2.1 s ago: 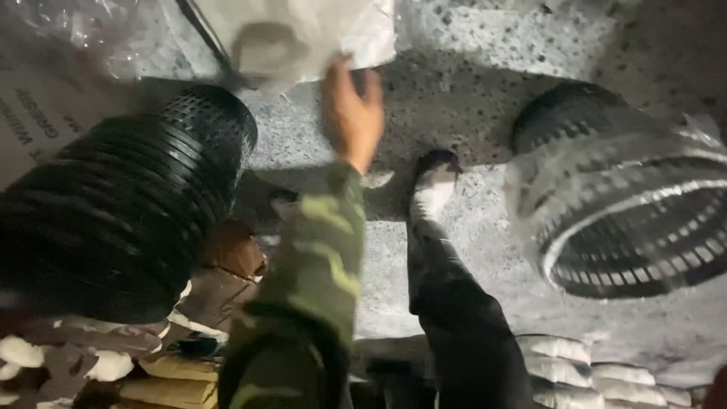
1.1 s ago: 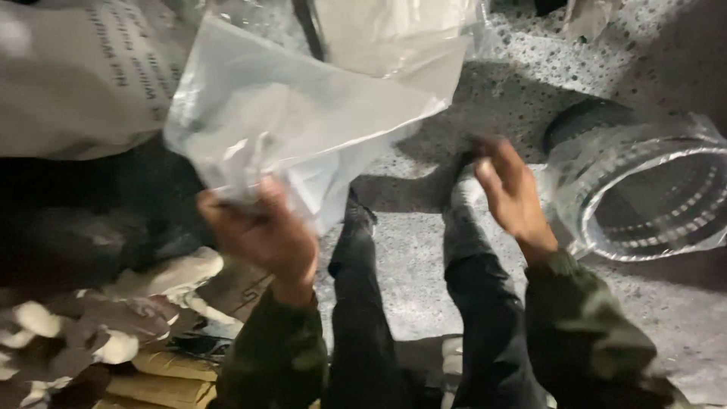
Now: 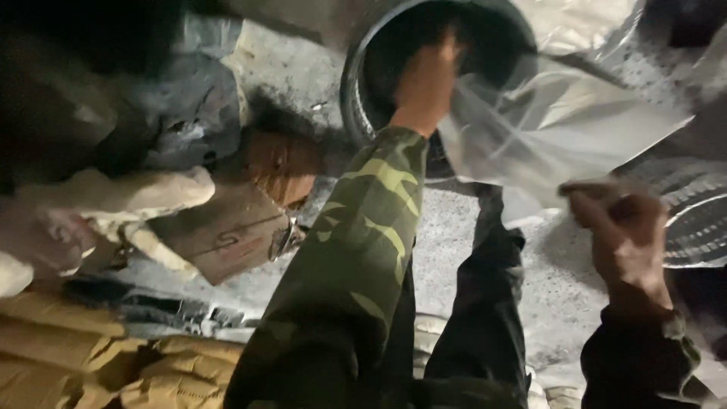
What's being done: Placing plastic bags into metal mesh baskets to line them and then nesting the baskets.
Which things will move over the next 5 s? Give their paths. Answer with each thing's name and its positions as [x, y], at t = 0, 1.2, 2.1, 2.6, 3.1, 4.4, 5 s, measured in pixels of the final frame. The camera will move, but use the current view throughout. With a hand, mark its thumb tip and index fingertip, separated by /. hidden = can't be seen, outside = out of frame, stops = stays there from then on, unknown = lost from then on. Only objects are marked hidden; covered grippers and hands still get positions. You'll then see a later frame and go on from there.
clear plastic bag: [545, 131] [451, 124] [446, 114] [431, 124] [414, 121] [446, 99] [472, 81]
left hand: [456, 60]/[448, 33] [352, 53]/[338, 47] [397, 181]/[397, 178] [375, 196]/[378, 184] [307, 112]/[306, 105] [361, 37]/[357, 22] [325, 114]/[299, 104]
right hand: [584, 199]/[577, 191] [525, 160]/[541, 148] [487, 165]/[484, 141] [507, 154]/[488, 147] [561, 67]/[549, 61] [564, 19]/[557, 13] [577, 83]/[582, 63]

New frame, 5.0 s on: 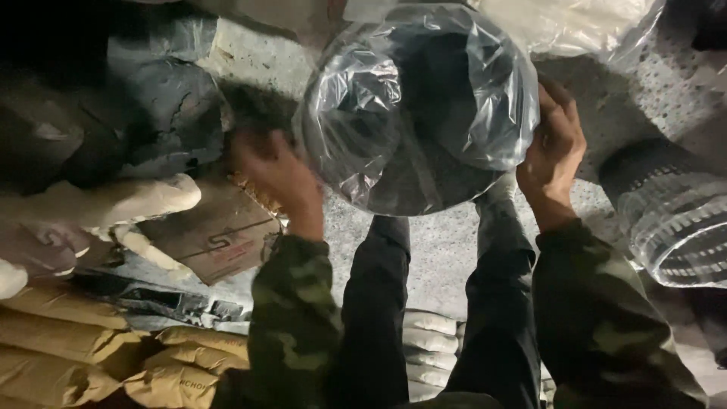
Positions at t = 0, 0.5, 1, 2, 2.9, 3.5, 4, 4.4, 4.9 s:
clear plastic bag: [418, 108] [426, 93] [437, 107] [434, 179] outside outside [723, 237] stops
black mesh basket: [420, 111] [422, 97] [424, 112] [422, 177] outside outside [726, 245] stops
clear plastic bag: hidden hidden hidden hidden [656, 15] [656, 15] [656, 15] [640, 38] outside
left hand: [283, 137]/[257, 128] [466, 71]/[427, 49] [358, 141]/[326, 130] [333, 194]/[309, 193] outside outside [675, 93]/[677, 78] [636, 40]/[642, 33] outside/[726, 148]
right hand: [525, 108]/[529, 88] [563, 109]/[545, 74] [512, 112]/[536, 94] [559, 189]/[581, 182] [725, 328]/[723, 326] outside unknown

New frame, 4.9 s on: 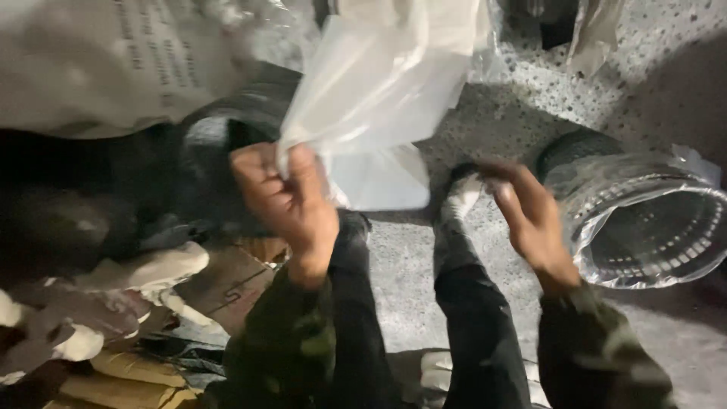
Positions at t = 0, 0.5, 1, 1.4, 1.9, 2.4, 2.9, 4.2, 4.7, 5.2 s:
clear plastic bag: [369, 108] [246, 220] [327, 182] [294, 179] [287, 179] [218, 224] [220, 189] [234, 197] [271, 187] [220, 211]
left hand: [302, 153]/[289, 165] [93, 262]/[108, 251] [276, 179]/[273, 172] [225, 185]/[221, 175] [278, 243]/[280, 232] [113, 215]/[115, 209] [228, 248]/[198, 231] [188, 240]/[190, 239] [148, 225]/[140, 228] [141, 201]/[132, 198]
right hand: [494, 192]/[483, 165] [336, 241]/[328, 225] [318, 237]/[332, 215] [344, 234]/[351, 219] [299, 237]/[322, 234] [311, 243]/[316, 226] [258, 173]/[256, 169] [290, 173]/[278, 163] [384, 94]/[374, 69] [219, 149]/[220, 149]

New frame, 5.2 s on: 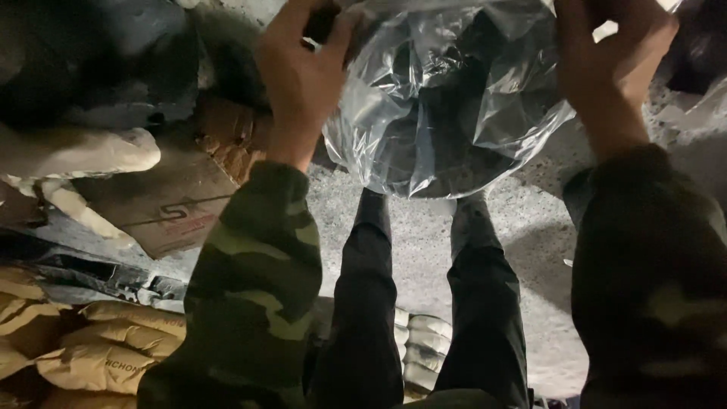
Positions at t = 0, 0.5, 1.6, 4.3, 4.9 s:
clear plastic bag: [449, 97] [442, 102] [480, 93] [658, 273] [658, 273]
black mesh basket: [449, 91] [449, 91] [486, 96] [661, 278] [661, 278]
clear plastic bag: hidden hidden [707, 21] [709, 73] [695, 200]
left hand: [352, 16]/[342, 2] [313, 96]/[298, 80] [421, 118]/[389, 103] [671, 85]/[675, 79] [575, 186]/[543, 204]
right hand: [577, 10]/[569, 10] [583, 57]/[577, 51] [590, 91]/[623, 90] outside [650, 230]/[621, 203]

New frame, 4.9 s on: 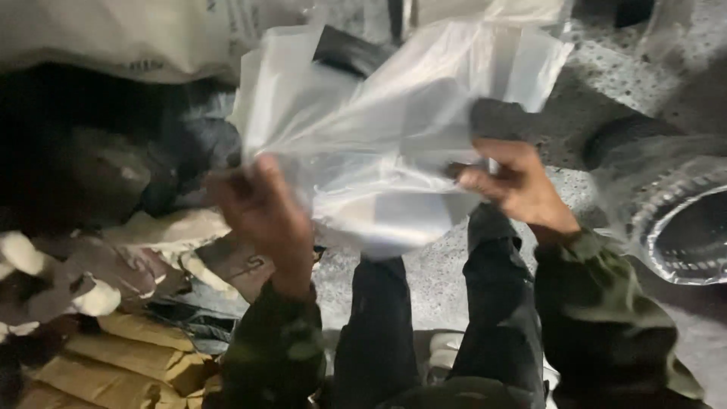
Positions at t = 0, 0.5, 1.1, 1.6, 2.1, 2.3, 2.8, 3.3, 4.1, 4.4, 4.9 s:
clear plastic bag: [386, 142] [307, 170] [221, 160] [250, 171] [204, 157] [237, 155] [212, 165] [196, 177] [214, 170] [204, 175] [212, 158]
left hand: [268, 162]/[266, 180] [360, 136]/[360, 133] [373, 202]/[362, 194] [209, 140]/[208, 138] [332, 193]/[318, 173] [312, 181]/[316, 169] [304, 179]/[305, 173] [289, 209]/[281, 207] [225, 162]/[223, 162] [234, 154]/[216, 154] [229, 114]/[222, 116]
right hand: [469, 178]/[460, 161] [449, 227]/[451, 216] [388, 189]/[387, 193] [413, 181]/[429, 184] [409, 113]/[405, 111] [459, 117]/[455, 88] [420, 79]/[421, 68] [352, 162]/[343, 162] [396, 94]/[393, 103] [377, 117]/[361, 94] [350, 72]/[346, 68]

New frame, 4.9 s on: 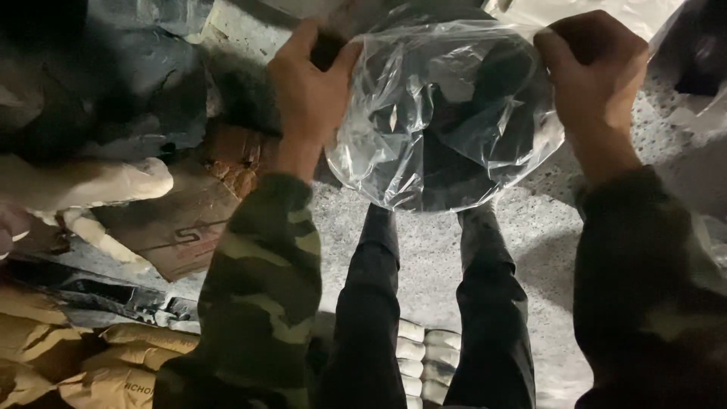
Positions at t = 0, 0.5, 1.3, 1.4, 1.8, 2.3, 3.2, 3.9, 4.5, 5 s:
clear plastic bag: [443, 116] [474, 124] [585, 29] [659, 34] [618, 76] [619, 101] outside outside outside outside
black mesh basket: [441, 114] [441, 114] [500, 64] [505, 90] [498, 99] [499, 111] outside outside outside outside
clear plastic bag: hidden hidden hidden hidden [585, 25] [585, 25] [585, 25] [585, 25] [596, 71] [705, 64]
left hand: [354, 41]/[341, 40] [319, 150]/[320, 135] [495, 63]/[470, 36] [513, 70]/[494, 47] [413, 112]/[395, 101] [411, 123]/[396, 110] outside outside [629, 54]/[645, 29] outside
right hand: [554, 44]/[552, 36] [564, 103]/[560, 92] [593, 106]/[598, 95] [584, 109]/[603, 97] [556, 113]/[585, 111] [562, 127]/[584, 108] outside [720, 331]/[713, 328] unknown

